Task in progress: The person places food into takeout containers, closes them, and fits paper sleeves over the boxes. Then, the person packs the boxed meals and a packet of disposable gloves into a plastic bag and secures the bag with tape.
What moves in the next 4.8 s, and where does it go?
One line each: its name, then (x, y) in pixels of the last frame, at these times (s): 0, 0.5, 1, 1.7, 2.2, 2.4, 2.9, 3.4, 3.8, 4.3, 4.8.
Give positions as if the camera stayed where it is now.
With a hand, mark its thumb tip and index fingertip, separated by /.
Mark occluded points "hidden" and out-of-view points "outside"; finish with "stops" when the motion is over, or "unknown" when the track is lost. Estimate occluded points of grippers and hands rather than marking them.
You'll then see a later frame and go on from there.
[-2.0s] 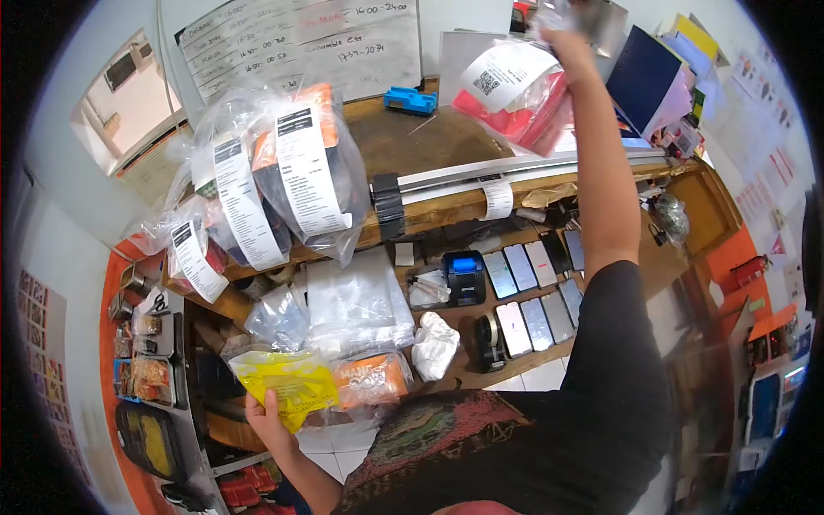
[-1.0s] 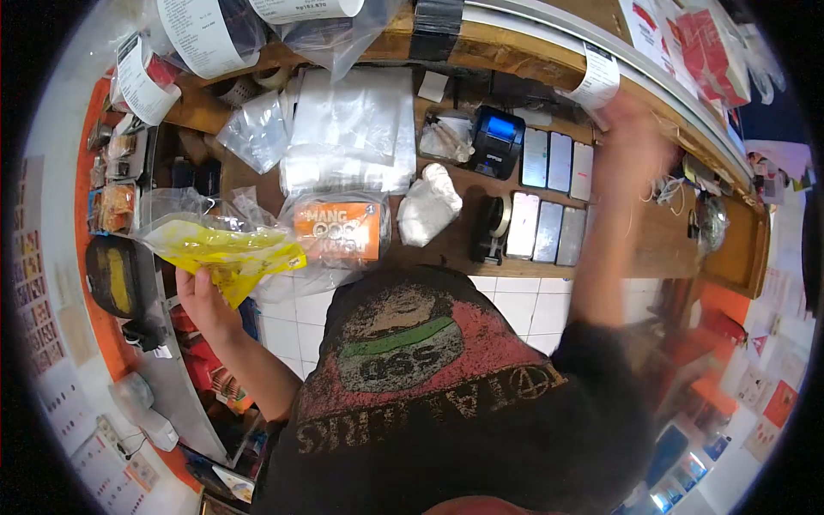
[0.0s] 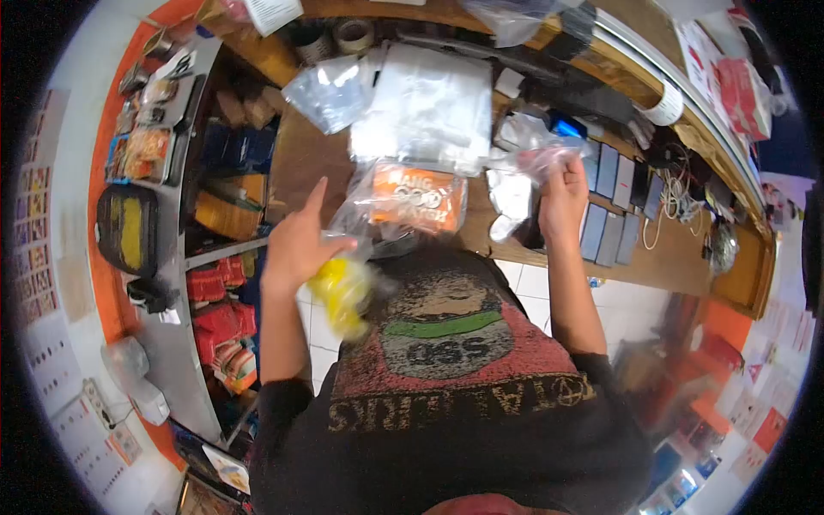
yellow and clear plastic packet: (345, 294) (347, 280) (336, 111) (462, 100) stops
thin white tie: hidden hidden hidden hidden hidden hidden hidden hidden hidden (528, 134) (505, 163)
left hand: (337, 233)/(325, 198) (337, 202)/(334, 209) (312, 111)/(324, 97) (397, 238)/(395, 222) (366, 232)/(361, 226) (372, 234)/(366, 225) (402, 270)/(395, 257) (416, 225)/(404, 189) (446, 228)/(440, 190) (444, 219)/(438, 197) (439, 213)/(438, 193)
right hand: (549, 158)/(542, 157) (333, 205)/(334, 206) (490, 240)/(485, 231) (475, 222)/(473, 216) (472, 216)/(474, 172) (457, 233)/(461, 182) (440, 214)/(435, 198) (419, 219)/(420, 188) (425, 232)/(415, 202) (535, 152)/(532, 145) (503, 162)/(506, 159)

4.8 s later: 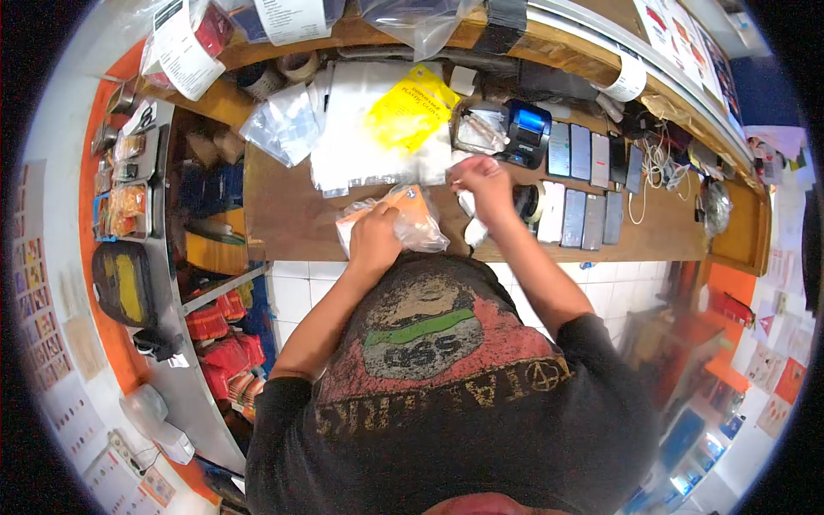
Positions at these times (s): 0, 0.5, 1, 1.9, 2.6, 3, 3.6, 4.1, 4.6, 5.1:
orange meal box in clear plastic bag: (391, 221) (383, 221) (384, 211) (381, 225) (379, 219) (385, 224) (386, 223) (383, 219) (380, 210) (364, 220)
thin white tie: (461, 171) (391, 197) hidden hidden hidden hidden hidden hidden hidden hidden
left hand: (402, 234)/(397, 214) (404, 242)/(401, 226) (389, 223)/(386, 211) (369, 242)/(372, 235) (384, 254)/(393, 242) (385, 233)/(389, 228) (386, 230)/(391, 224) (391, 230)/(395, 223) (394, 236)/(388, 232) (481, 218)/(480, 198)
right hand: (458, 171)/(461, 167) (409, 206)/(406, 199) (395, 234)/(384, 206) (382, 217)/(391, 212) (376, 212)/(386, 206) (401, 222)/(399, 200) (401, 216)/(402, 198) (398, 220)/(397, 201) (411, 227)/(402, 211) (621, 115)/(632, 111)

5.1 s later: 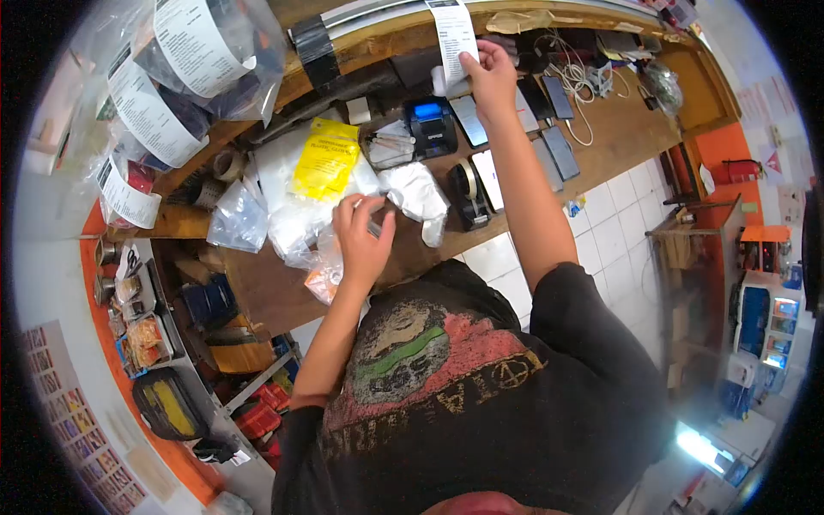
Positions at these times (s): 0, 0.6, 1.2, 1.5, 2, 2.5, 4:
orange meal box in clear plastic bag: (330, 270) (330, 270) (330, 270) (330, 270) (356, 259) (358, 259) outside
white printed order receipt: (455, 39) (480, 250) (485, 249) (471, 252) (329, 287) (339, 303) outside
left hand: (391, 216)/(379, 200) (478, 255)/(480, 245) (487, 234)/(490, 239) (472, 234)/(469, 242) (323, 286)/(321, 285) (317, 284)/(320, 277) (331, 193)/(329, 186)
right hand: (465, 55)/(477, 45) (478, 209)/(476, 210) (494, 270)/(497, 274) (484, 275)/(487, 278) (359, 309)/(364, 306) (360, 300)/(359, 279) (374, 101)/(363, 96)

